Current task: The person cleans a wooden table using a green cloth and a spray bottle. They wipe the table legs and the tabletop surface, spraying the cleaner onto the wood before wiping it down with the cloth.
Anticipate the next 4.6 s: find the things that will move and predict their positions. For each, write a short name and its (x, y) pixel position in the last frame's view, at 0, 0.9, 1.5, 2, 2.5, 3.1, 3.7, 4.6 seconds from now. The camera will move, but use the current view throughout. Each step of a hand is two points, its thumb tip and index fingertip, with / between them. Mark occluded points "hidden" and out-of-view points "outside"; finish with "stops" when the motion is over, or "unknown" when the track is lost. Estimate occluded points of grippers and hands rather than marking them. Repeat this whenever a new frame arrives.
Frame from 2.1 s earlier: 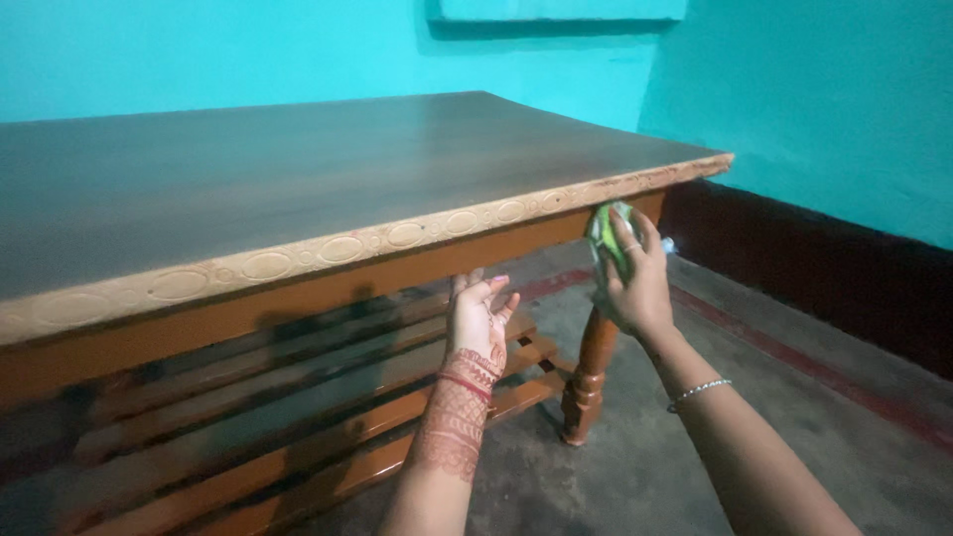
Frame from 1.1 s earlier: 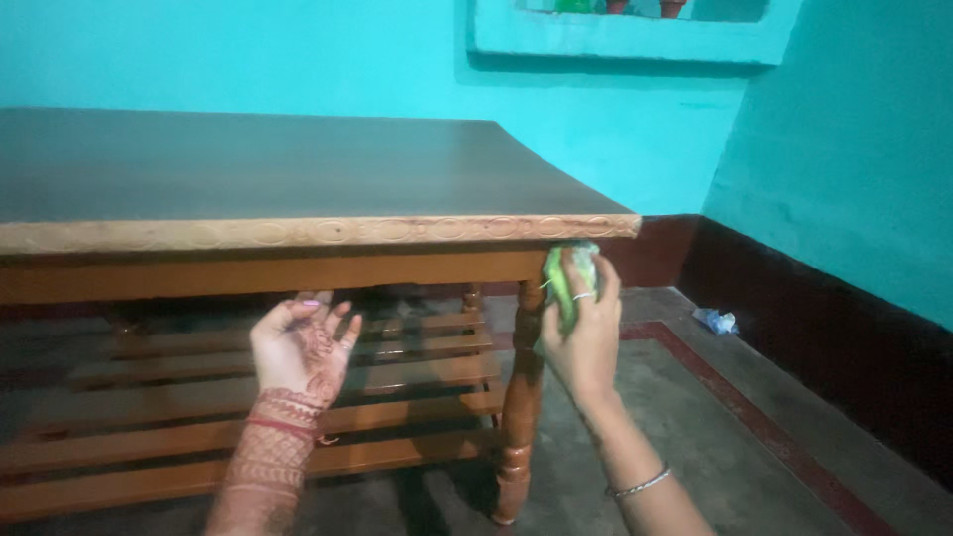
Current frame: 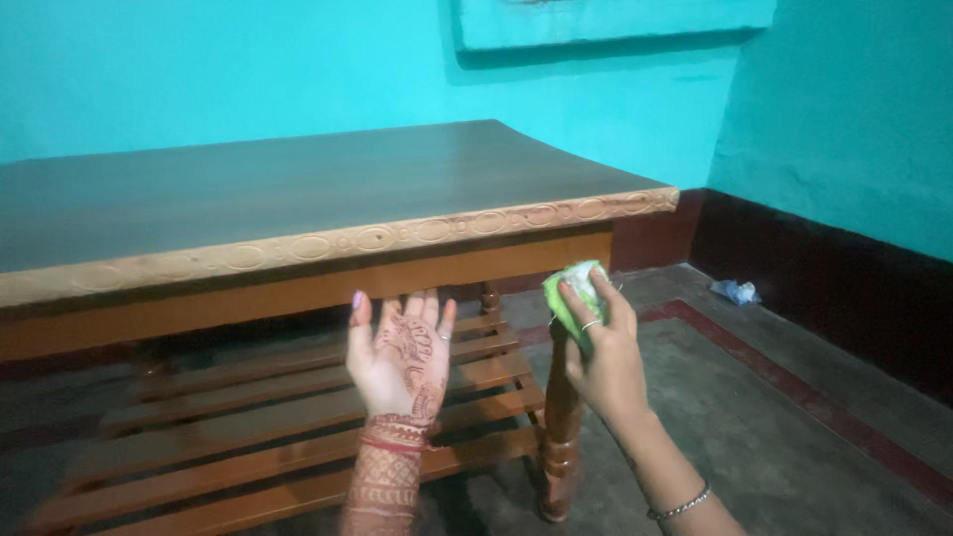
green and white cloth: (575, 296) (523, 337) (557, 343) (538, 352) (539, 343) (556, 345) (582, 327) (590, 336)
left hand: (355, 301)/(405, 273) (503, 300)/(496, 292) (549, 306)/(537, 281) (536, 339)/(530, 302) (546, 318)/(525, 283) (570, 349)/(545, 300) (609, 357)/(582, 313) (539, 358)/(529, 303)
right hand: (573, 341)/(559, 283) (559, 340)/(591, 299) (612, 322)/(590, 304) (611, 319)/(588, 301) (618, 324)/(584, 305) (612, 331)/(585, 311) (625, 362)/(598, 318) (584, 303)/(586, 261)

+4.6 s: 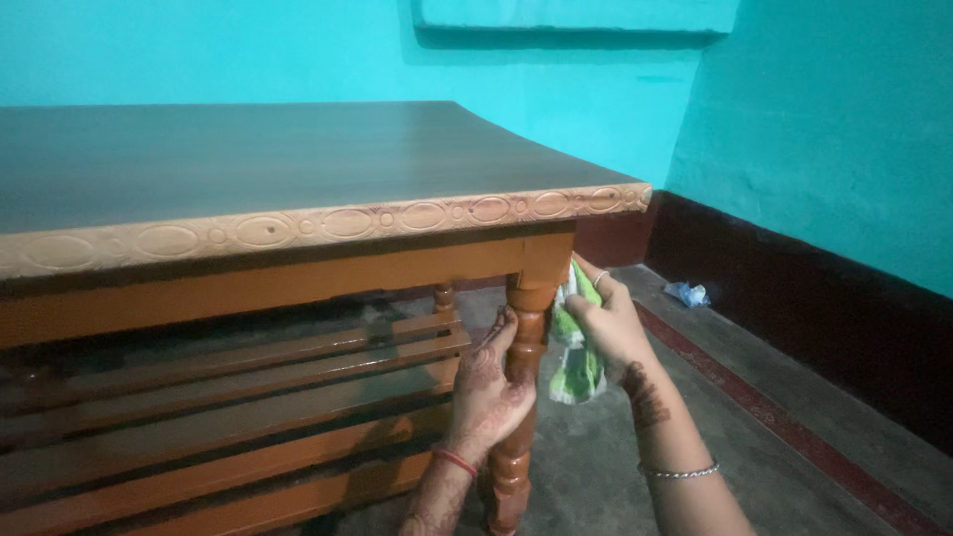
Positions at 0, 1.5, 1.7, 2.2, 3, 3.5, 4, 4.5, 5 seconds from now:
green and white cloth: (575, 339) (568, 379) (564, 381) (551, 363) (512, 361) (488, 371) (505, 381) (517, 385) (490, 389)
left hand: (521, 364)/(510, 305) (497, 383)/(518, 317) (497, 382)/(519, 316) (497, 380)/(519, 315) (525, 370)/(494, 324) (497, 327)/(493, 290) (519, 353)/(502, 304) (527, 382)/(512, 333) (478, 364)/(468, 332)
right hand: (570, 304)/(571, 259) (565, 348)/(557, 299) (567, 351)/(562, 304) (549, 376)/(563, 317) (525, 391)/(532, 333) (526, 380)/(549, 324) (549, 405)/(554, 332) (545, 394)/(552, 331) (546, 398)/(550, 328)

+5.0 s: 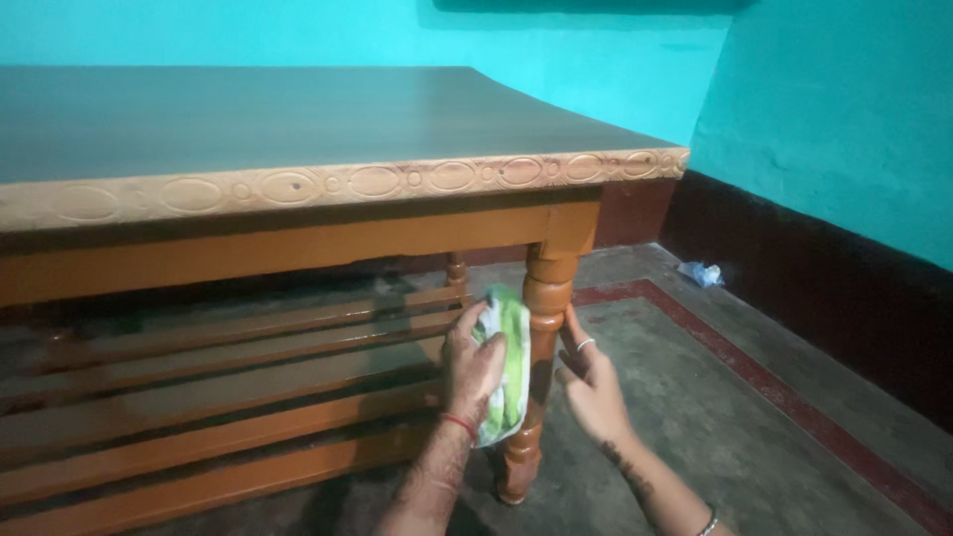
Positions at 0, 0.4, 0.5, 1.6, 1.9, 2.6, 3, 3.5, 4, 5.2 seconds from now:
green and white cloth: (506, 362) (521, 394) (524, 385) (601, 342) (579, 372) (578, 371) (559, 360) (560, 350) (557, 361) (550, 414)
left hand: (495, 337)/(485, 305) (525, 348)/(516, 309) (531, 358)/(521, 312) (619, 369)/(595, 325) (539, 377)/(519, 331) (543, 363)/(537, 338) (548, 381)/(519, 328) (535, 387)/(520, 341) (526, 396)/(512, 350) (527, 435)/(518, 407)
right hand: (564, 372)/(570, 302) (567, 386)/(569, 312) (569, 387)/(571, 314) (597, 360)/(609, 323) (588, 342)/(601, 303) (614, 346)/(622, 321) (529, 332)/(584, 287) (519, 340)/(557, 322) (515, 349)/(550, 335) (515, 404)/(557, 388)

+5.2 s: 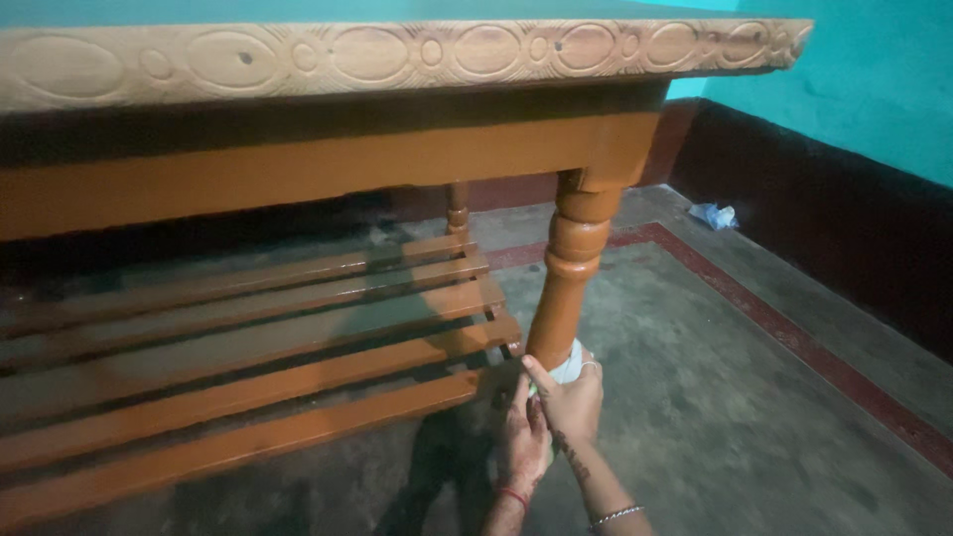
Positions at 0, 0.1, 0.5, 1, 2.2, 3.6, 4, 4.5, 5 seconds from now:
green and white cloth: (563, 369) (561, 374) (545, 393) (516, 333) (527, 345) (494, 395) (489, 413) (505, 401) (526, 411)
left hand: (538, 392)/(526, 363) (538, 397)/(528, 369) (528, 397)/(503, 370) (526, 342)/(493, 305) (517, 293)/(520, 290) (492, 364)/(482, 341) (500, 376)/(496, 357) (518, 414)/(504, 376) (544, 438)/(528, 391)
right hand: (525, 360)/(570, 341) (528, 365)/(569, 346) (578, 387)/(587, 367) (623, 314)/(593, 300) (600, 322)/(560, 293) (543, 404)/(553, 371) (525, 431)/(536, 415) (538, 443)/(535, 397) (544, 424)/(534, 392)

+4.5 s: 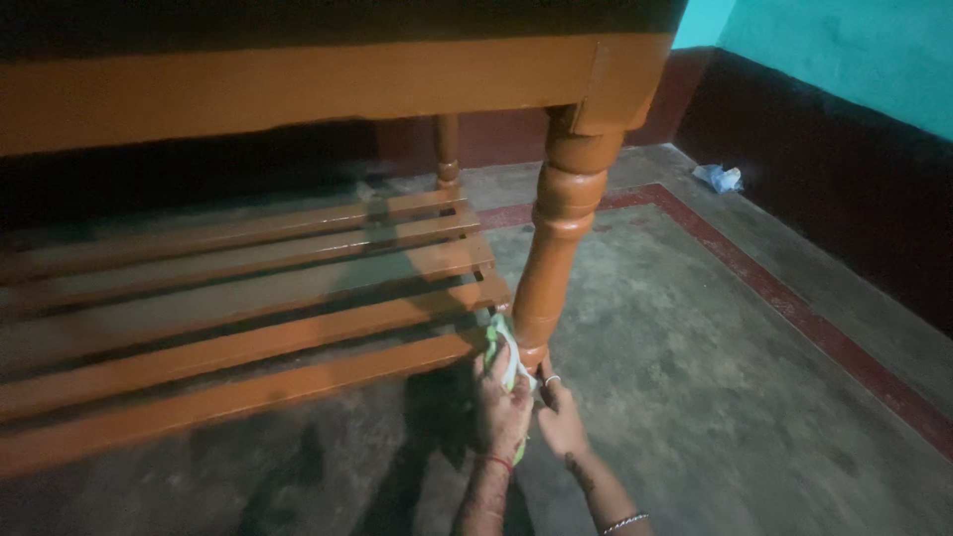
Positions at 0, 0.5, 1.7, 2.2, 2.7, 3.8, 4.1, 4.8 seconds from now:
green and white cloth: (508, 365) (530, 375) (570, 382) (516, 375) (503, 374) (485, 386) (497, 389) (513, 404)
left hand: (521, 378)/(507, 337) (548, 404)/(533, 354) (620, 412)/(630, 389) (572, 393)/(577, 371) (558, 393)/(569, 369) (483, 386)/(495, 371) (509, 358)/(501, 319) (523, 419)/(512, 382)
right hand: (541, 408)/(539, 360) (549, 389)/(539, 355) (580, 403)/(603, 382) (530, 434)/(530, 405) (539, 423)/(537, 402) (515, 304)/(525, 274) (517, 301)/(531, 286) (509, 308)/(527, 294)

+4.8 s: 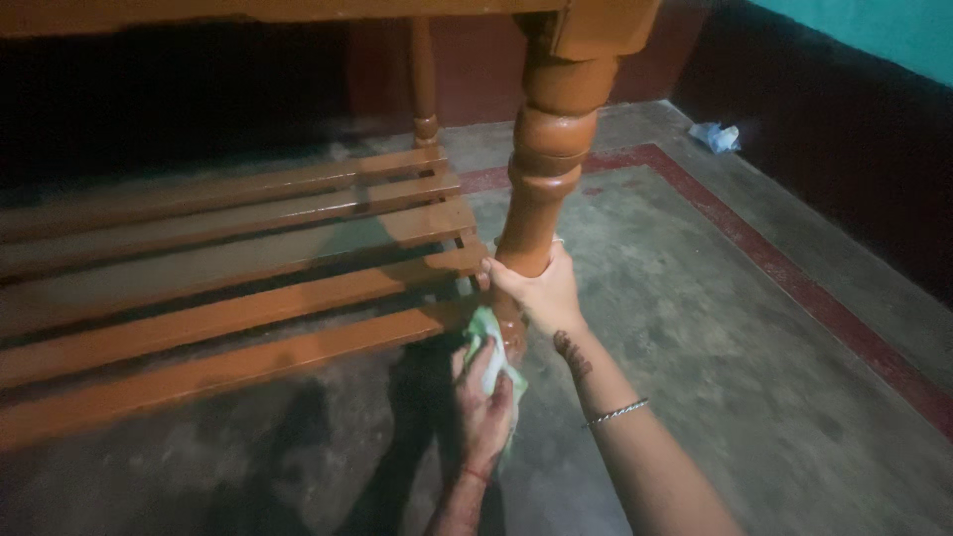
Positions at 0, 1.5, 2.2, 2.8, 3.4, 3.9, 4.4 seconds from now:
green and white cloth: (493, 362) (544, 386) (539, 364) (517, 362) (522, 376) (526, 401) (514, 414)
left hand: (502, 377)/(492, 340) (559, 393)/(547, 344) (500, 383)/(498, 336) (496, 377)/(496, 353) (487, 360)/(481, 339) (493, 360)/(497, 346) (476, 361)/(489, 358)
right hand: (488, 263)/(508, 250) (572, 369)/(556, 346) (536, 333)/(539, 301) (521, 385)/(526, 351) (532, 319)/(522, 306) (536, 345)/(526, 335) (540, 372)/(532, 363)

